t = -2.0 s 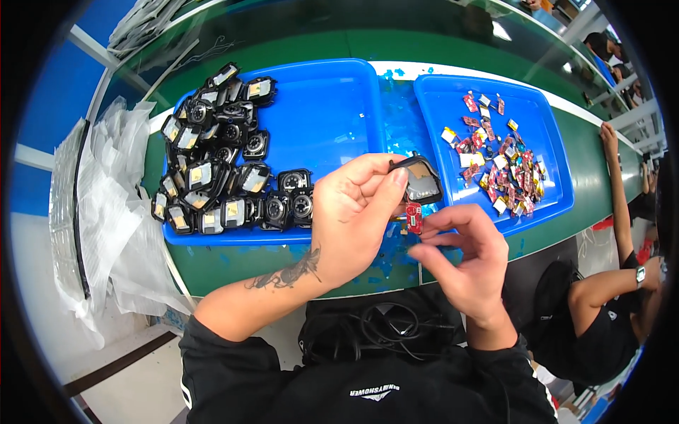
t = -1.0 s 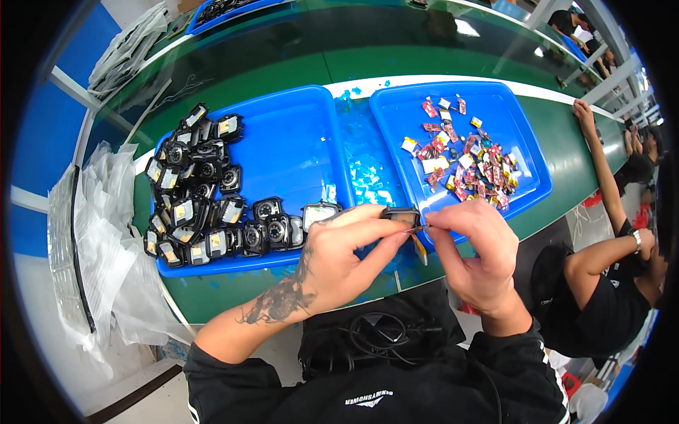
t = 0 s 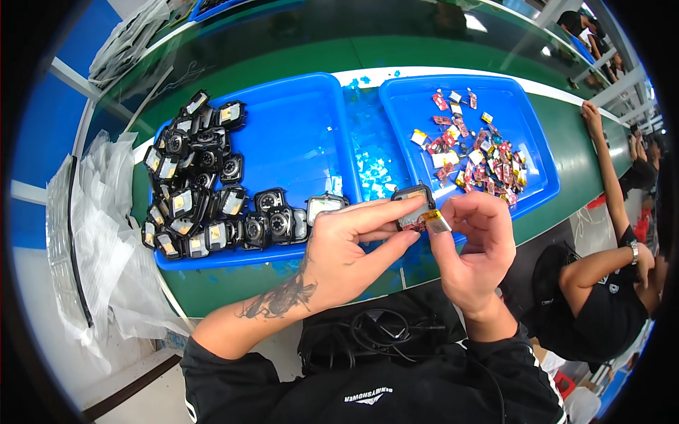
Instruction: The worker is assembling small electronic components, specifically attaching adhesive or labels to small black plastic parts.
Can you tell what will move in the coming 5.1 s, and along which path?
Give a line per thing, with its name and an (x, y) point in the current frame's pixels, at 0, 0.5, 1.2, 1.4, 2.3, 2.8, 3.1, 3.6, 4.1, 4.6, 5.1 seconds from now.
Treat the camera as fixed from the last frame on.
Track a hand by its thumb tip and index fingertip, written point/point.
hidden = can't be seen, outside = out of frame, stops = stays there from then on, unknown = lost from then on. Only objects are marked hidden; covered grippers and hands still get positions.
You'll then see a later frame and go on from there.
black watch case with red circuit board: (414, 206) (414, 203) (410, 204) (409, 207) (402, 52) (429, 47) stops
black watch case: hidden hidden hidden hidden hidden hidden hidden (281, 146) (338, 170) (348, 183) (370, 170)
left hand: (406, 239)/(417, 199) (404, 232)/(415, 199) (394, 215)/(397, 167) (395, 219)/(402, 186) (417, 265)/(437, 267) (427, 280)/(455, 291) (433, 285)/(460, 287) (371, 253)/(293, 209) (340, 174)/(342, 147) (351, 178)/(353, 168) (370, 184)/(367, 141)
right hand: (433, 225)/(451, 198) (421, 224)/(442, 186) (416, 223)/(435, 179) (416, 224)/(435, 185) (399, 61)/(407, 47) (412, 33)/(413, 25) (313, 82)/(310, 72) (291, 155)/(291, 138) (436, 170)/(441, 149) (484, 160)/(484, 150) (505, 145)/(507, 131)

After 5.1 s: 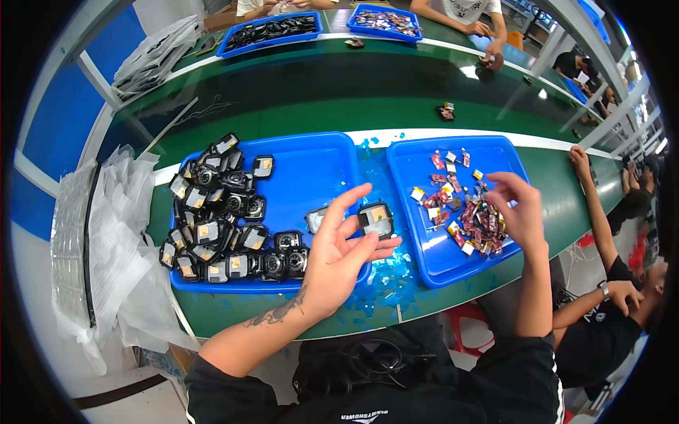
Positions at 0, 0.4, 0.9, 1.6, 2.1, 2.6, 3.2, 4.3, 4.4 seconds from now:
black watch case: (376, 220) (392, 240) (387, 240) (365, 227) (390, 223) (388, 223) (397, 226) (391, 223) (391, 230)
red circuit board with battery: (483, 210) (415, 269) (413, 262) (390, 243) (397, 241) (396, 245) (399, 248) stops
left hand: (375, 232)/(374, 197) (402, 271)/(407, 252) (399, 268)/(400, 257) (388, 249)/(390, 236) (384, 243)/(385, 203) (385, 244)/(384, 205) (389, 248)/(390, 210) (380, 243)/(388, 214) (378, 247)/(393, 224)
right hand: (490, 196)/(492, 184) (422, 259)/(426, 234) (422, 254)/(417, 257) (412, 238)/(413, 221) (409, 240)/(403, 229) (403, 241)/(409, 229) (405, 245)/(406, 232) (415, 251)/(418, 230) (418, 248)/(420, 233)

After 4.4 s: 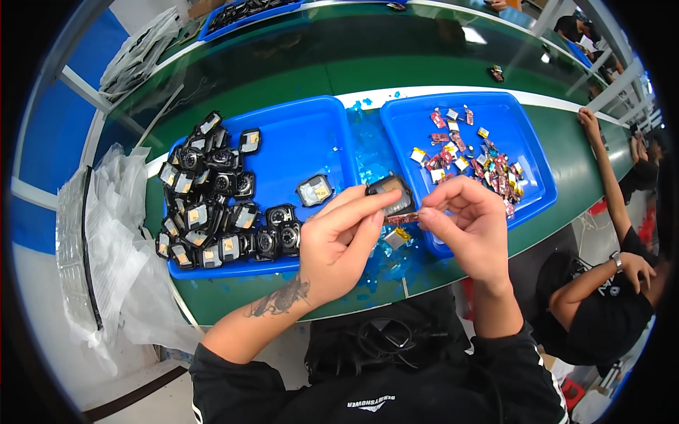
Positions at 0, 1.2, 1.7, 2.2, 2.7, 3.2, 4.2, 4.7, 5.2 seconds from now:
black watch case: (390, 196) (417, 217) (400, 196) (393, 195) (389, 198) (387, 148) (447, 54) stops
red circuit board with battery: (401, 219) (429, 234) (406, 218) (399, 212) (388, 221) (388, 173) (448, 55) stops
black watch case: (314, 191) (314, 191) (314, 191) (314, 191) (314, 191) (313, 191) (310, 190) (374, 196) (360, 183)
left hand: (377, 216)/(391, 190) (399, 246)/(399, 235) (395, 231)/(407, 200) (397, 228)/(403, 192) (387, 217)/(382, 174) (364, 210)/(359, 169) unknown
right hand: (422, 216)/(423, 199) (429, 237)/(430, 231) (423, 220)/(442, 202) (414, 215)/(433, 215) (403, 214)/(421, 186) (401, 153)/(407, 121) (330, 202)/(319, 179) (461, 152)/(471, 149) (493, 159)/(493, 153)

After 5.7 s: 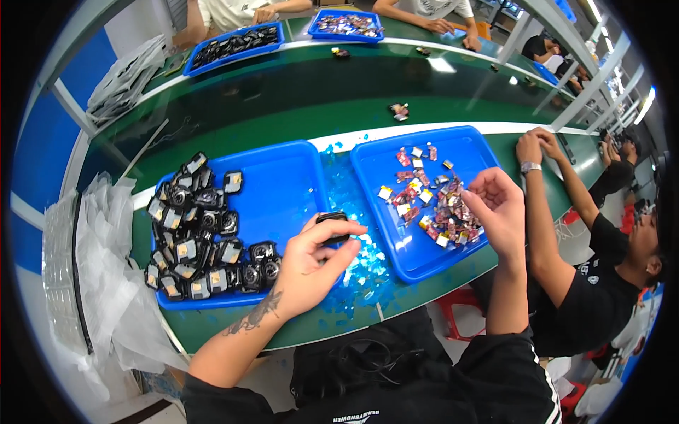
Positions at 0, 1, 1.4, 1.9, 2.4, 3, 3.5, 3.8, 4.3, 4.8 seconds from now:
black watch case: (332, 225) (344, 238) (337, 231) (340, 240) (328, 225) (331, 220) (349, 224) (359, 226) stops
red circuit board with battery: (464, 207) (376, 250) (372, 248) (372, 254) (364, 237) (396, 232) (360, 238) (370, 253) stops
left hand: (355, 248)/(362, 231) (366, 262)/(370, 252) (365, 249)/(366, 243) (366, 258)/(370, 249) (356, 242)/(359, 234) (339, 231)/(334, 190) (351, 241)/(352, 210) (355, 249)/(357, 213) (357, 255)/(359, 218) (349, 243)/(343, 202)
right hand: (463, 194)/(471, 192) (379, 251)/(387, 247) (388, 247)/(386, 235) (378, 248)/(376, 237) (382, 233)/(380, 226) (406, 228)/(414, 213) (366, 238)/(365, 228) (369, 240)/(372, 231) (370, 248)/(371, 241) (381, 247)/(394, 237)

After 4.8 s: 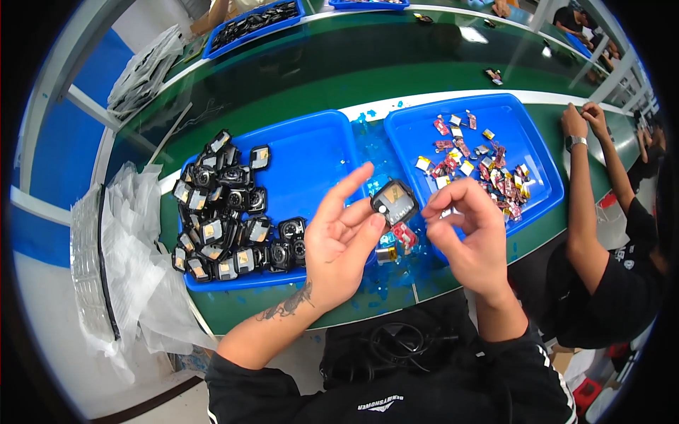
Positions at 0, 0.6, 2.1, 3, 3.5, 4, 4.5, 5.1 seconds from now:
black watch case: (394, 204) (400, 220) (398, 219) (336, 110) (370, 88) (410, 66) stops
red circuit board with battery: (402, 235) (415, 244) (402, 223) (330, 109) (366, 86) (407, 63) stops
black watch case: (260, 157) (260, 157) (260, 157) (260, 157) (260, 157) (267, 152) (340, 203) (357, 200)
left hand: (383, 220)/(377, 175) (393, 240)/(412, 219) (402, 238)/(402, 198) (380, 217)/(329, 162) (426, 283)/(454, 313) (340, 229)/(290, 216) (321, 176)/(338, 165) (350, 193)/(348, 174)
right hand: (418, 225)/(432, 214) (430, 235)/(424, 224) (413, 232)/(431, 208) (368, 109)/(368, 80) (330, 102)/(327, 87) (278, 172)/(272, 151) (368, 214)/(364, 202) (470, 126)/(471, 121)

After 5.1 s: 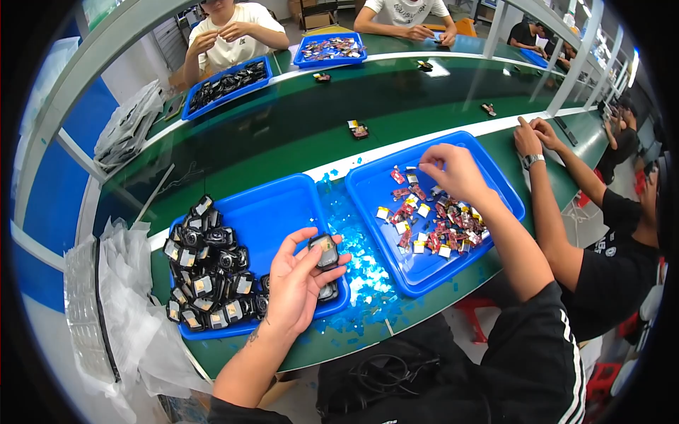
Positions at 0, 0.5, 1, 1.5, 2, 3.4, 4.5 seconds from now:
red circuit board with battery: hidden (483, 189) (495, 220) (482, 245) (454, 208) (461, 208) (471, 208)
left hand: (318, 247)/(316, 230) (321, 253)/(314, 226) (320, 254)/(311, 227) (322, 254)/(312, 228) (326, 258)/(315, 231) (327, 267)/(311, 238) (330, 269)/(330, 251)
right hand: (425, 169)/(425, 165) (487, 170)/(478, 158) (506, 196)/(492, 183) (495, 234)/(480, 209) (457, 192)/(452, 179) (464, 204)/(462, 185) (473, 198)/(472, 183)

